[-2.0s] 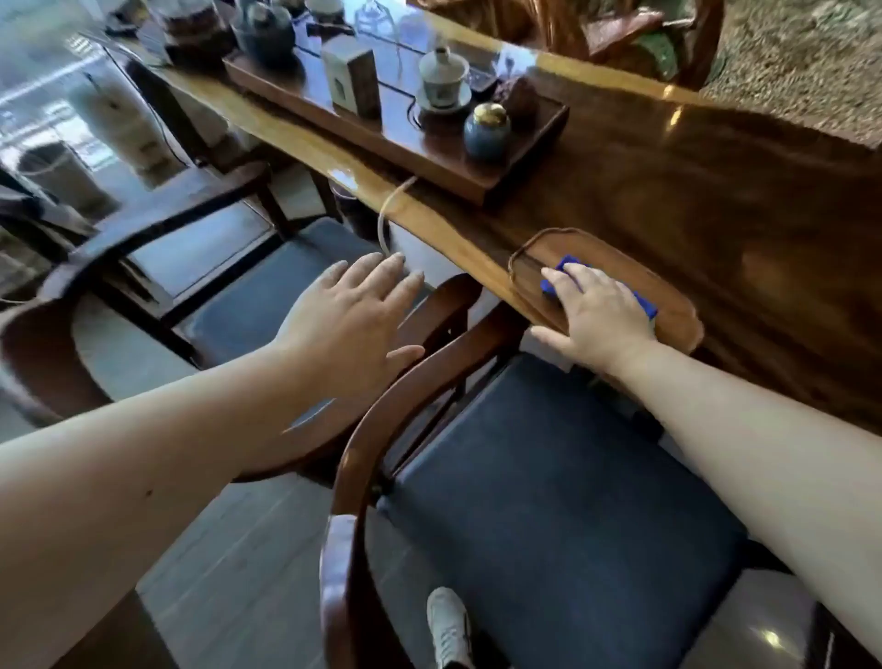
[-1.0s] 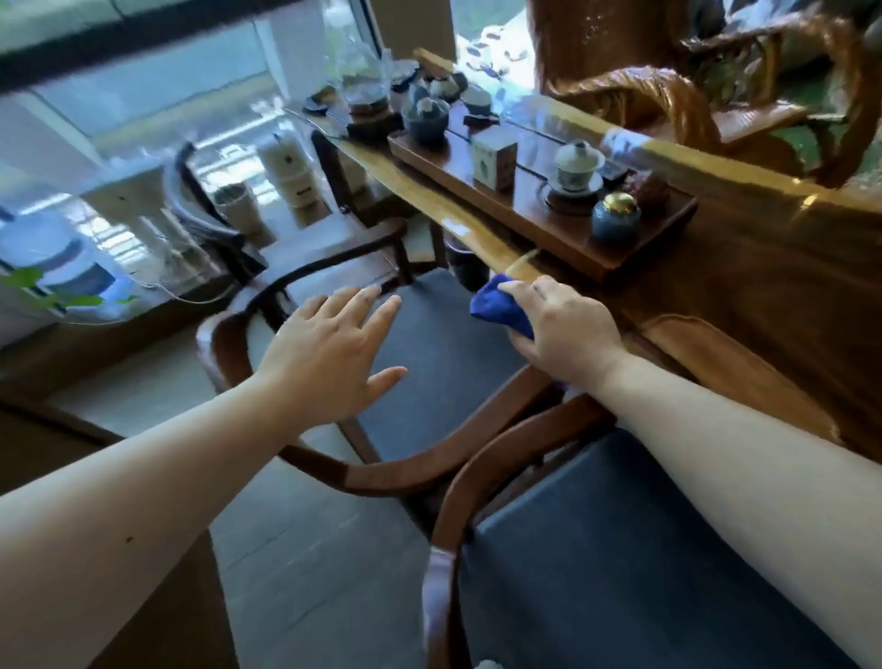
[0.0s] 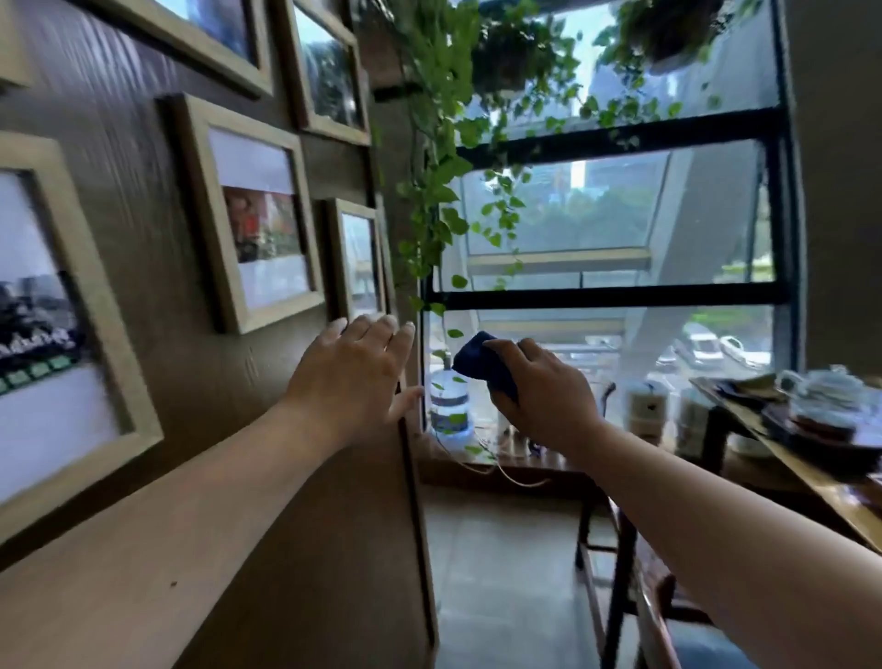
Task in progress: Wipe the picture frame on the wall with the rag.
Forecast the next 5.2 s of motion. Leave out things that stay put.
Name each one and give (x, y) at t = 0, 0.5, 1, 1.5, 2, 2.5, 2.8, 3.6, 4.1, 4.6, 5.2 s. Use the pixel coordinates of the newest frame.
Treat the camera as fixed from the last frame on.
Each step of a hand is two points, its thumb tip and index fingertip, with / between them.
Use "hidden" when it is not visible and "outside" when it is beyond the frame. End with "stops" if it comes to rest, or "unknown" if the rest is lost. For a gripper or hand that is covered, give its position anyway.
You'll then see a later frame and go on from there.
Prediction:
blue rag: (482, 361) (405, 270) (367, 227) (378, 236) (379, 251) (384, 265) (374, 279) (391, 298) (382, 185) (322, 37) (352, 73)
left hand: (420, 392)/(399, 328) (378, 289)/(361, 246) (359, 247)/(352, 186) (356, 256)/(347, 194) (357, 255)/(351, 200) (356, 257)/(349, 201) (354, 256)/(350, 202) (354, 257)/(349, 202) (366, 189)/(354, 138) (348, 112)/(308, 32) (334, 114)/(311, 40)
right hand: (492, 387)/(491, 343) (402, 288)/(406, 260) (356, 250)/(359, 217) (373, 257)/(376, 231) (372, 274)/(374, 243) (377, 286)/(377, 261) (369, 305)/(364, 276) (394, 319)/(382, 299) (379, 207)/(379, 174) (324, 58)/(323, 13) (351, 84)/(354, 52)

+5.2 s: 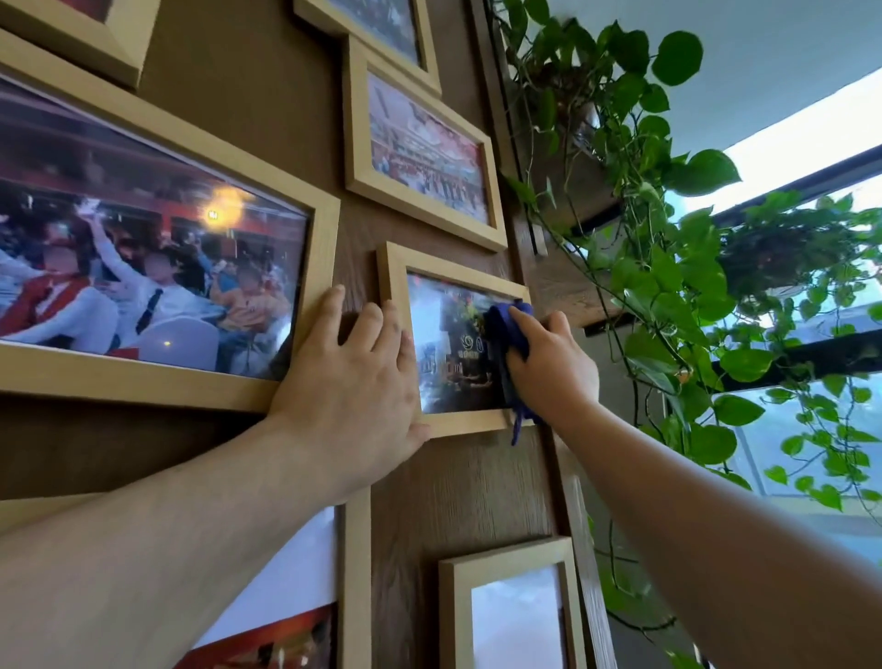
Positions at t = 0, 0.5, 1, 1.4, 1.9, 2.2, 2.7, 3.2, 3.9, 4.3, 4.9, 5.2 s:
blue rag: (507, 332) (523, 369) (488, 392) (538, 385) (361, 455) (148, 590) (144, 621) outside outside outside outside outside
left hand: (443, 417)/(413, 313) (443, 427)/(410, 315) (444, 424)/(411, 312) (450, 420)/(418, 316) (161, 584)/(175, 400) outside/(33, 493) outside/(79, 473) outside/(80, 471) outside/(73, 474) outside/(73, 474) outside/(71, 477) outside/(67, 472)
right hand: (508, 346)/(514, 305) (527, 390)/(524, 343) (501, 426)/(478, 380) (548, 410)/(534, 368) (363, 504)/(362, 411) outside/(160, 528) outside/(141, 579) outside/(107, 634) outside outside outside outside

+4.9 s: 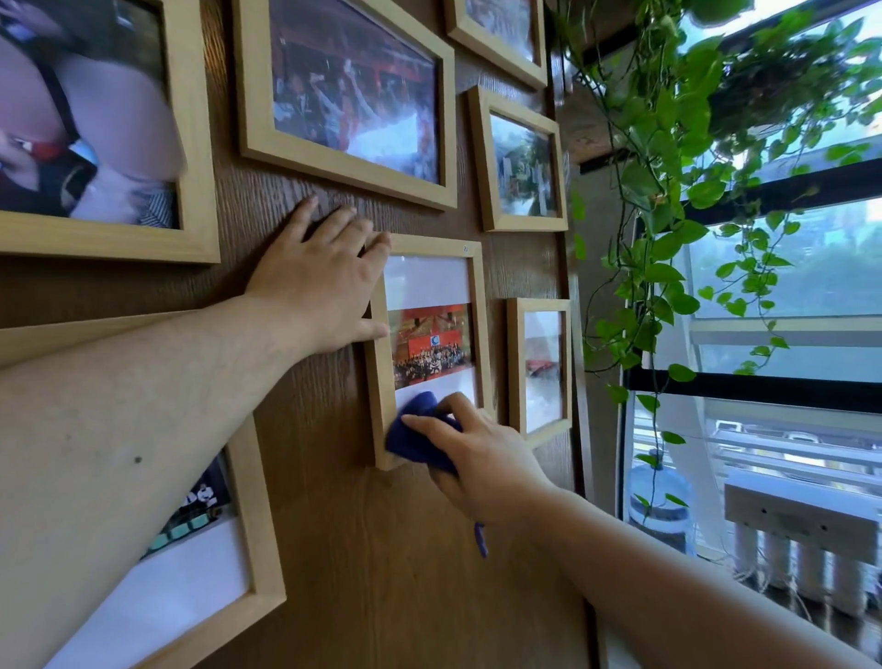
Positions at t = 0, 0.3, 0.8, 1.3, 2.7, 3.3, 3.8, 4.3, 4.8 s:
blue rag: (419, 432) (441, 391) (410, 108) outside (362, 121) (442, 161) (394, 150) (249, 159) outside
left hand: (394, 324)/(386, 222) (405, 315)/(394, 217) (350, 144)/(318, 74) (326, 137)/(239, 29) (328, 142)/outside (323, 149)/(257, 0) (317, 155)/outside (129, 244)/(28, 76) outside
right hand: (423, 462)/(407, 411) (446, 419)/(433, 365) (416, 145)/(414, 76) (310, 43)/outside (385, 162)/(356, 95) (450, 190)/(427, 148) (403, 182)/(386, 122) (274, 211)/(238, 127) outside

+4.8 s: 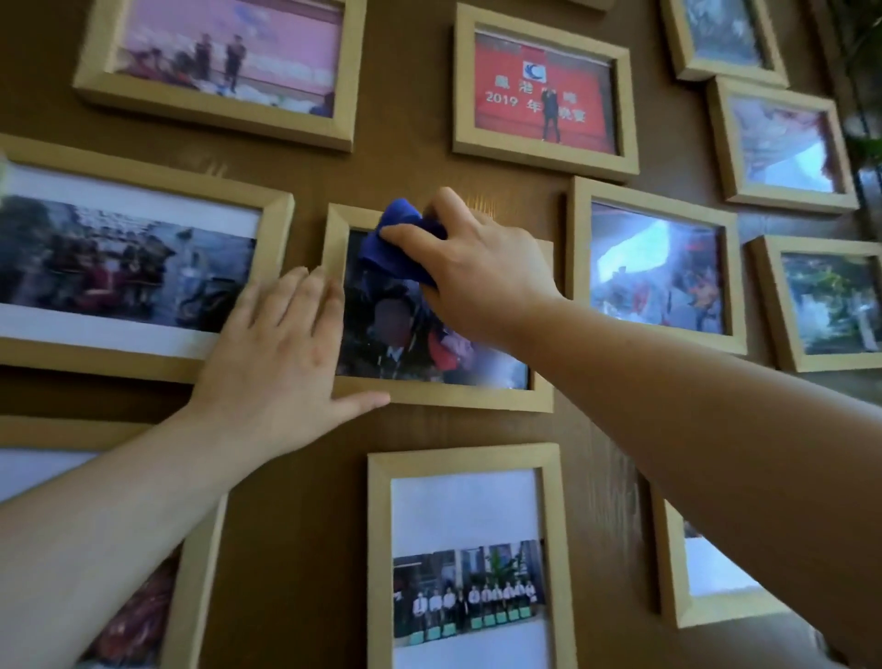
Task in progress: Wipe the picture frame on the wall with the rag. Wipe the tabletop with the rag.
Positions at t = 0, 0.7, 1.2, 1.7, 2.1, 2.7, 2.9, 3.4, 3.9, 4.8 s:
blue rag: (398, 244) (487, 270) (365, 268) (503, 288) (368, 306) (376, 347) (367, 349) (547, 351) (697, 392) outside
left hand: (395, 393)/(327, 288) (388, 379)/(321, 297) (385, 379)/(323, 296) (385, 381)/(324, 290) (384, 378)/(321, 293) (388, 392)/(324, 290) (386, 392)/(324, 292) (401, 398)/(361, 307) (633, 441)/(600, 365) outside
right hand: (416, 275)/(393, 219) (511, 303)/(479, 257) (392, 303)/(358, 252) (522, 323)/(502, 272) (398, 338)/(363, 293) (401, 375)/(368, 337) (388, 382)/(363, 341) (573, 381)/(537, 336) (721, 413)/(686, 374) outside

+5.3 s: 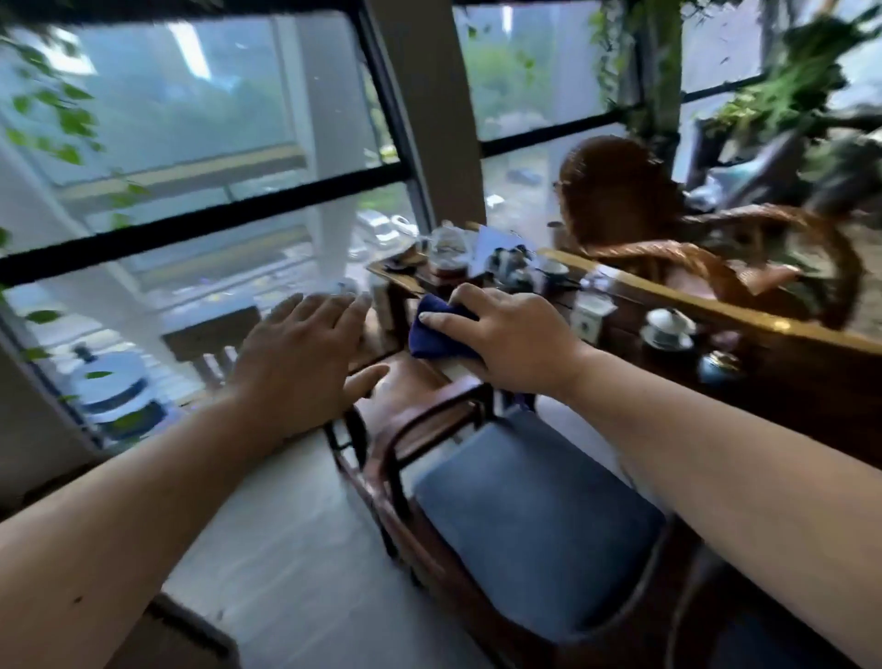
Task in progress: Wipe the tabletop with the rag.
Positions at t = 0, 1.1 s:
blue rag: (440, 328) (850, 515)
left hand: (383, 367)/(354, 308) (747, 483)/(716, 437)
right hand: (457, 352)/(431, 317) (878, 541)/(858, 501)

